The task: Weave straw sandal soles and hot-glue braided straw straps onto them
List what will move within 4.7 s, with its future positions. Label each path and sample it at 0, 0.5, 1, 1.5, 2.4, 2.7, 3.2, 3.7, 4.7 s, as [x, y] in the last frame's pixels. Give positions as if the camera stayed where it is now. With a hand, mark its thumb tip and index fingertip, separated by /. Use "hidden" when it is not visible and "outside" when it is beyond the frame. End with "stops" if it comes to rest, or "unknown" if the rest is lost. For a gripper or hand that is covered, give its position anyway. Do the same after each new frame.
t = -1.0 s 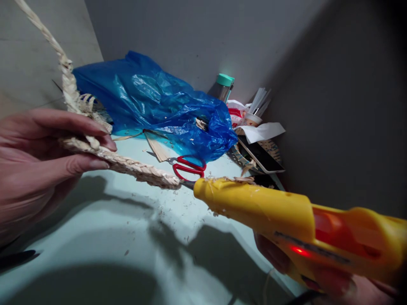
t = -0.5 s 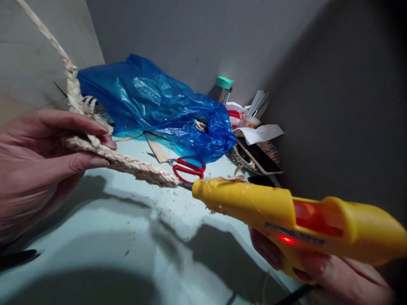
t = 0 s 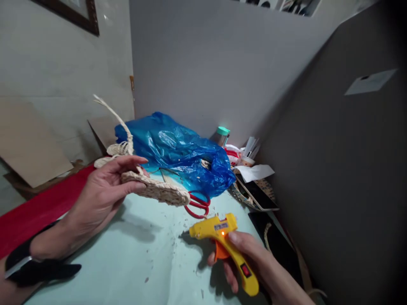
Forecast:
woven straw sole with loose braid tail: [156, 188] [191, 280] [208, 292] [204, 283] [200, 281] [199, 283] [195, 279] [194, 274] [194, 258]
yellow hot glue gun: [221, 236] [214, 249] stops
left hand: [151, 180]/[145, 161] [181, 237]/[182, 187] [194, 257]/[191, 232] [194, 248]/[197, 235] [191, 248]/[190, 251] [190, 246]/[189, 247] [186, 245]/[187, 247] [187, 241]/[186, 242] [187, 228]/[183, 223]
right hand: [227, 224]/[211, 254] [232, 221]/[219, 226] [214, 226]/[207, 214] [221, 266]/[216, 262] [222, 274]/[214, 277] [219, 271]/[212, 271] [215, 275]/[209, 265] [217, 275]/[214, 265] [228, 265]/[223, 246]

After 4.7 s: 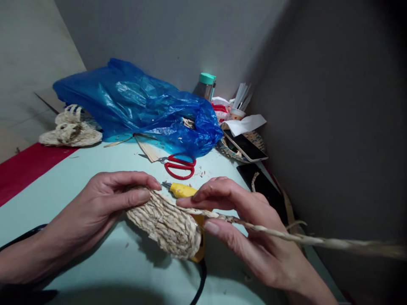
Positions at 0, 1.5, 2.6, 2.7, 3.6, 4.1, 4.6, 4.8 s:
woven straw sole with loose braid tail: [165, 223] [159, 211] [156, 204] [155, 203] [151, 195] [163, 187] [159, 221] [160, 224]
left hand: [159, 192]/[156, 188] [158, 184]/[154, 176] [153, 181]/[152, 172] [153, 181]/[152, 172] [150, 177]/[151, 170] [153, 171]/[157, 163] [157, 197]/[168, 175] [163, 210]/[171, 182]
right hand: [205, 224]/[198, 205] [213, 219]/[187, 205] [202, 221]/[192, 199] [204, 220]/[192, 199] [190, 228]/[185, 188] [195, 202]/[216, 163] [202, 210]/[217, 161] [198, 219]/[212, 163]

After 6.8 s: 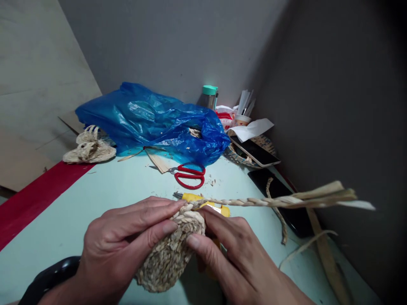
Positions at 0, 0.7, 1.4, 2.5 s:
woven straw sole with loose braid tail: [170, 249] [161, 252] [153, 242] [142, 198]
left hand: [171, 218]/[184, 208] [179, 213]/[177, 191] [166, 193]/[166, 180] [140, 163]/[138, 159]
right hand: [189, 233]/[186, 249] [180, 229]/[187, 239] [348, 132]/[342, 154] [229, 219]/[224, 232]

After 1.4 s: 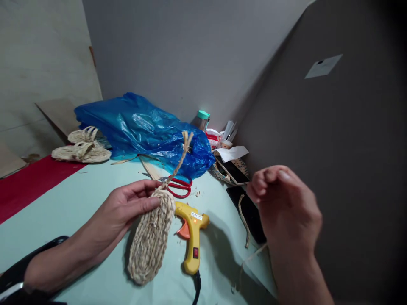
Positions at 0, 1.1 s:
woven straw sole with loose braid tail: [151, 236] [142, 200]
left hand: [166, 197]/[164, 187] [145, 171]/[143, 168]
right hand: [276, 171]/[272, 183] [209, 222]/[204, 233]

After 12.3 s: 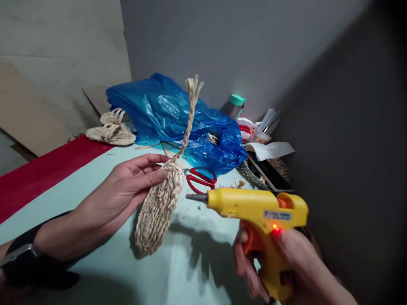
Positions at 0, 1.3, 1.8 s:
woven straw sole with loose braid tail: [160, 208] [201, 285] [200, 275]
yellow hot glue gun: [267, 222] [270, 282] [270, 282]
left hand: [174, 168]/[171, 159] [225, 238]/[220, 212] [224, 235]/[219, 211]
right hand: [278, 239]/[240, 249] [270, 262]/[264, 259] [276, 304]/[242, 259]

